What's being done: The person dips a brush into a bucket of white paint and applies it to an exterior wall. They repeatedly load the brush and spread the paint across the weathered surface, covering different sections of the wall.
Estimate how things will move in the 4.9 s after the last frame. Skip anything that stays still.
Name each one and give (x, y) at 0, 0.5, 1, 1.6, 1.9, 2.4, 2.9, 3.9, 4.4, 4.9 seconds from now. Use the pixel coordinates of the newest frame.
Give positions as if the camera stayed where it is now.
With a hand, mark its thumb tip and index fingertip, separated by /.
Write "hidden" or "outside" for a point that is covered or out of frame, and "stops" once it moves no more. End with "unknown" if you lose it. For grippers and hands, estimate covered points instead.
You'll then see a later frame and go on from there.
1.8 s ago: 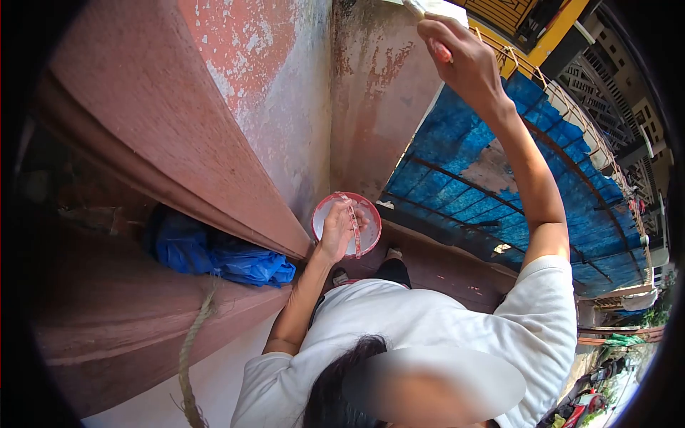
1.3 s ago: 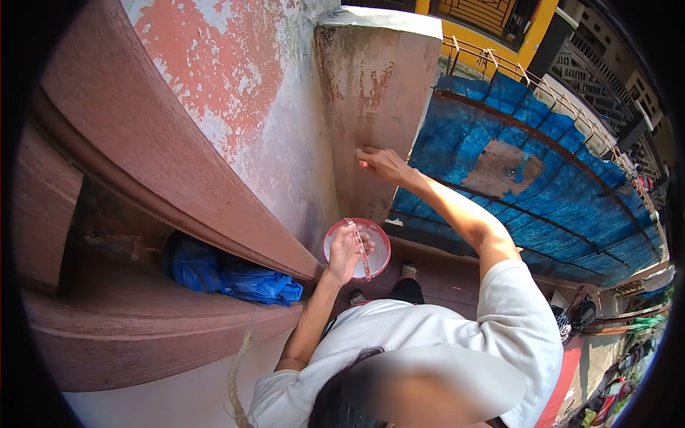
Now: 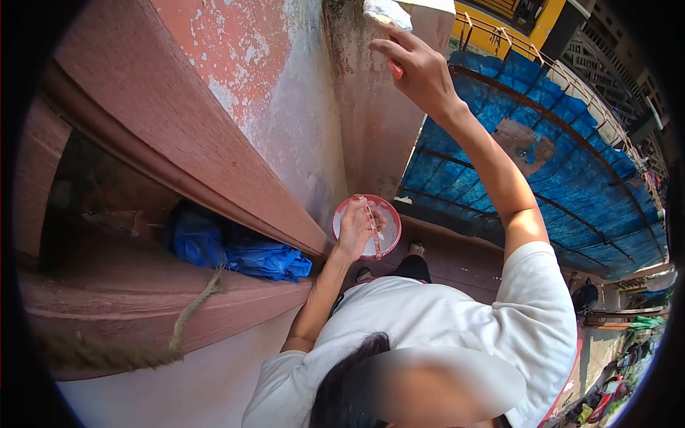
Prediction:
paintbrush with red-tipped wooden handle: (390, 32) (375, 151) (415, 96) (451, 59) (388, 128) (389, 27) (393, 29) (384, 69) (388, 19) (397, 57)
right hand: (382, 60)/(375, 52) (375, 164)/(374, 162) (418, 118)/(410, 107) (450, 82)/(440, 70) (391, 131)/(391, 129) (388, 71)/(382, 61) (395, 49)/(386, 42) (386, 99)/(378, 91) (392, 56)/(384, 47) (400, 72)/(392, 66)

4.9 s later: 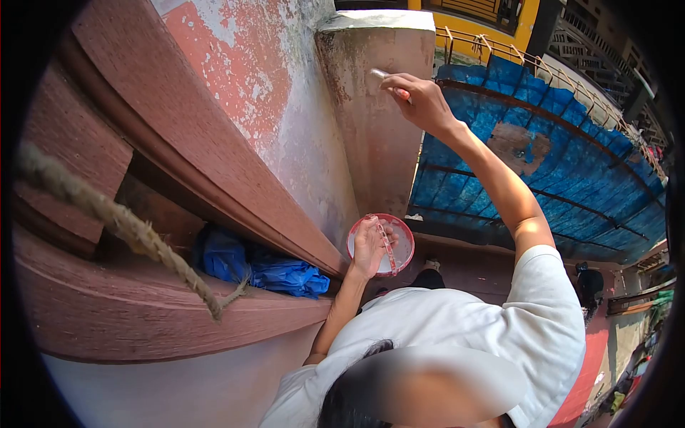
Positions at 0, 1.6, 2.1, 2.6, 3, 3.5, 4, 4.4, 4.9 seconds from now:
small red paint bucket: (381, 245) (383, 244) (382, 245) (383, 245) (382, 244) (381, 241) (380, 241) (381, 239) (393, 227)
paintbrush with red-tipped wooden handle: (387, 81) (385, 69) (380, 92) (369, 75) (369, 145) (399, 38) (374, 151) (453, 83) (401, 226)
right hand: (392, 94)/(384, 90) (388, 98)/(379, 93) (387, 109)/(376, 103) (380, 94)/(364, 88) (371, 163)/(368, 160) (389, 62)/(380, 54) (374, 153)/(370, 150) (443, 73)/(446, 60) (409, 229)/(407, 225)

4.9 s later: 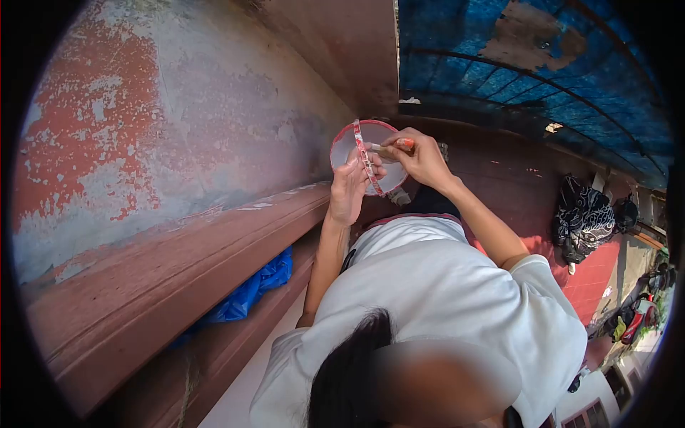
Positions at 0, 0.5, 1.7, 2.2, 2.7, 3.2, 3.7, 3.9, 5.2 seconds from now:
small red paint bucket: (369, 157) (370, 159) (365, 151) (354, 148) (346, 154) (334, 154) (346, 167) (351, 170) (358, 169)
paintbrush with red-tipped wooden handle: (383, 148) (380, 149) (391, 131) (403, 123) (397, 116) (399, 93) outside outside outside
left hand: (347, 158)/(373, 146) (346, 157)/(375, 147) (312, 148)/(362, 137) (288, 148)/(347, 133) (281, 149)/(338, 132) (276, 147)/(327, 131) (295, 148)/(341, 139) (305, 148)/(348, 142) (317, 145)/(359, 144)
right hand: (394, 150)/(391, 145) (390, 150)/(388, 142) (399, 110)/(398, 117) (438, 95)/(425, 104) (428, 90)/(417, 102) (433, 71)/(417, 82) outside (198, 3)/(138, 24) (205, 23)/(181, 30)

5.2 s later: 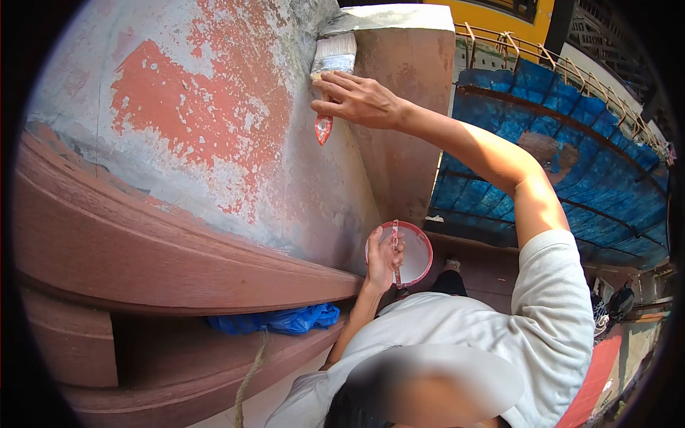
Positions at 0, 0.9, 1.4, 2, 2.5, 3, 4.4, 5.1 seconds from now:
paintbrush with red-tipped wooden handle: (331, 79) (337, 92) (335, 91) (346, 132) (356, 137) (333, 74) (365, 162) (368, 128)
right hand: (332, 111)/(318, 107) (333, 123)/(322, 119) (332, 120)/(321, 116) (346, 152)/(337, 149) (358, 162)/(352, 157) (337, 82)/(332, 77) (368, 173)/(361, 171) (373, 152)/(364, 149)

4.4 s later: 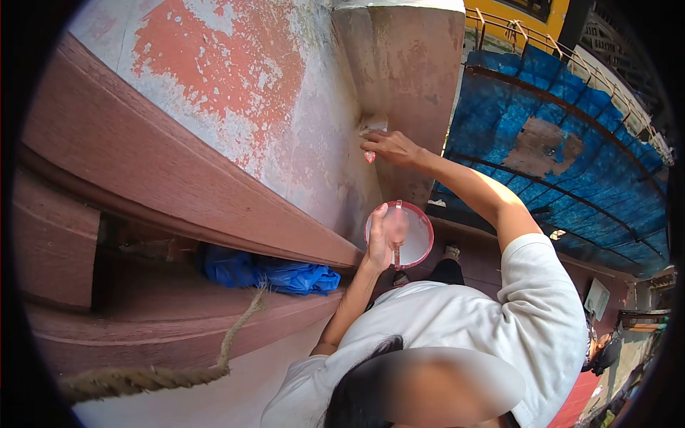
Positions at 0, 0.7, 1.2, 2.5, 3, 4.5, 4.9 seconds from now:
paintbrush with red-tipped wooden handle: (372, 135) (377, 100) (361, 57) (378, 70) outside (368, 9) (378, 112)
right hand: (374, 146)/(367, 144) (381, 124)/(372, 120) (362, 59)/(363, 58) (383, 94)/(372, 89) outside (373, 29)/(363, 17) (381, 113)/(376, 108)

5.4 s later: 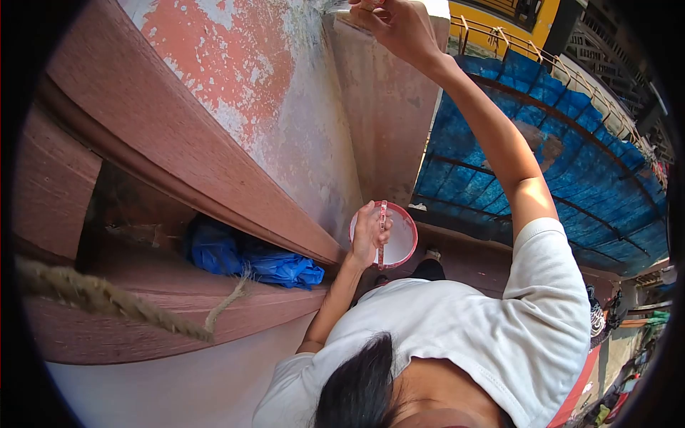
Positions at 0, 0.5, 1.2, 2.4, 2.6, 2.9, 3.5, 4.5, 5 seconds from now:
paintbrush with red-tipped wooden handle: (369, 15) (359, 13) outside outside (383, 8) (382, 9) (369, 8) (454, 15) (360, 116)
right hand: (358, 3)/(366, 2) (353, 9)/(358, 4) outside outside outside (375, 2)/outside outside (460, 11)/(458, 5) (354, 117)/(365, 113)

